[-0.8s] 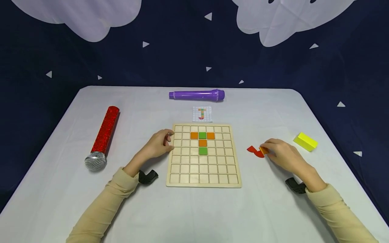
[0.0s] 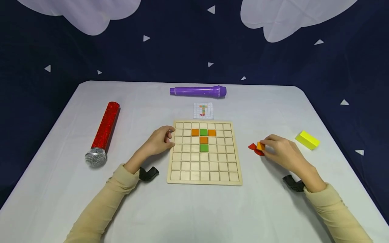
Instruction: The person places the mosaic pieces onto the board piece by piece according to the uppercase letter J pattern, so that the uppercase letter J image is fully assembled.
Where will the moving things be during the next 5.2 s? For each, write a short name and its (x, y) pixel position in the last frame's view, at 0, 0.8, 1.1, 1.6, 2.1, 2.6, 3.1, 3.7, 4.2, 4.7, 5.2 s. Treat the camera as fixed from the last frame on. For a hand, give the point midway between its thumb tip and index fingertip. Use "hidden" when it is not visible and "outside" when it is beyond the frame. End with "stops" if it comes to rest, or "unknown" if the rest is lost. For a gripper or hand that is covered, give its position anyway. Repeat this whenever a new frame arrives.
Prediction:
orange square mosaic tile: (261, 146) (242, 150) (234, 152) (221, 154) (212, 155) (207, 157) stops
right hand: (263, 148) (245, 151) (236, 152) (224, 154) (215, 155) (209, 158) (208, 158) (208, 158) (207, 158) (207, 157) (221, 153)

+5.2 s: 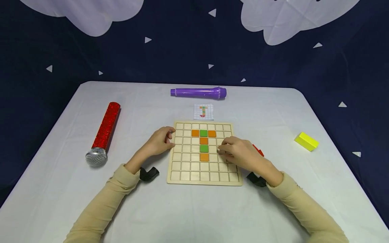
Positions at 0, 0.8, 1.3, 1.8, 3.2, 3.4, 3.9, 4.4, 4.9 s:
red quarter-circle mosaic tile: (255, 146) (253, 147) (252, 147) (253, 148) (235, 153) (230, 155) (220, 160) (211, 165) (206, 168)
right hand: (221, 154) (242, 149) (252, 147) (253, 149) (234, 154) (230, 156) (220, 161) (211, 166) (206, 169)

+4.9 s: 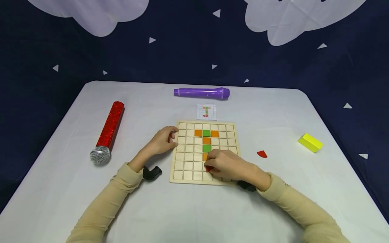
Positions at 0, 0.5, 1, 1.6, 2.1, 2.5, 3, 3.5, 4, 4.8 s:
red quarter-circle mosaic tile: (262, 154) (262, 154) (262, 154) (262, 154) (262, 154) (262, 154) (262, 154) (262, 154) (254, 152) (233, 156)
right hand: (208, 169) (206, 167) (205, 167) (221, 163) (239, 157) (250, 154) (261, 155) (263, 155) (256, 154) (234, 159)

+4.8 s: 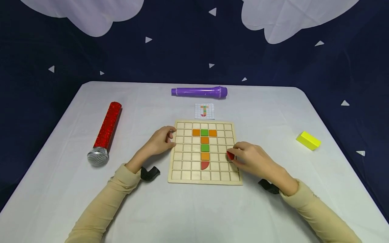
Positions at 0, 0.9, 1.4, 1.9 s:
red quarter-circle mosaic tile: (230, 155) (210, 160) (202, 163) (197, 165)
right hand: (232, 158) (212, 161) (205, 165) (201, 167)

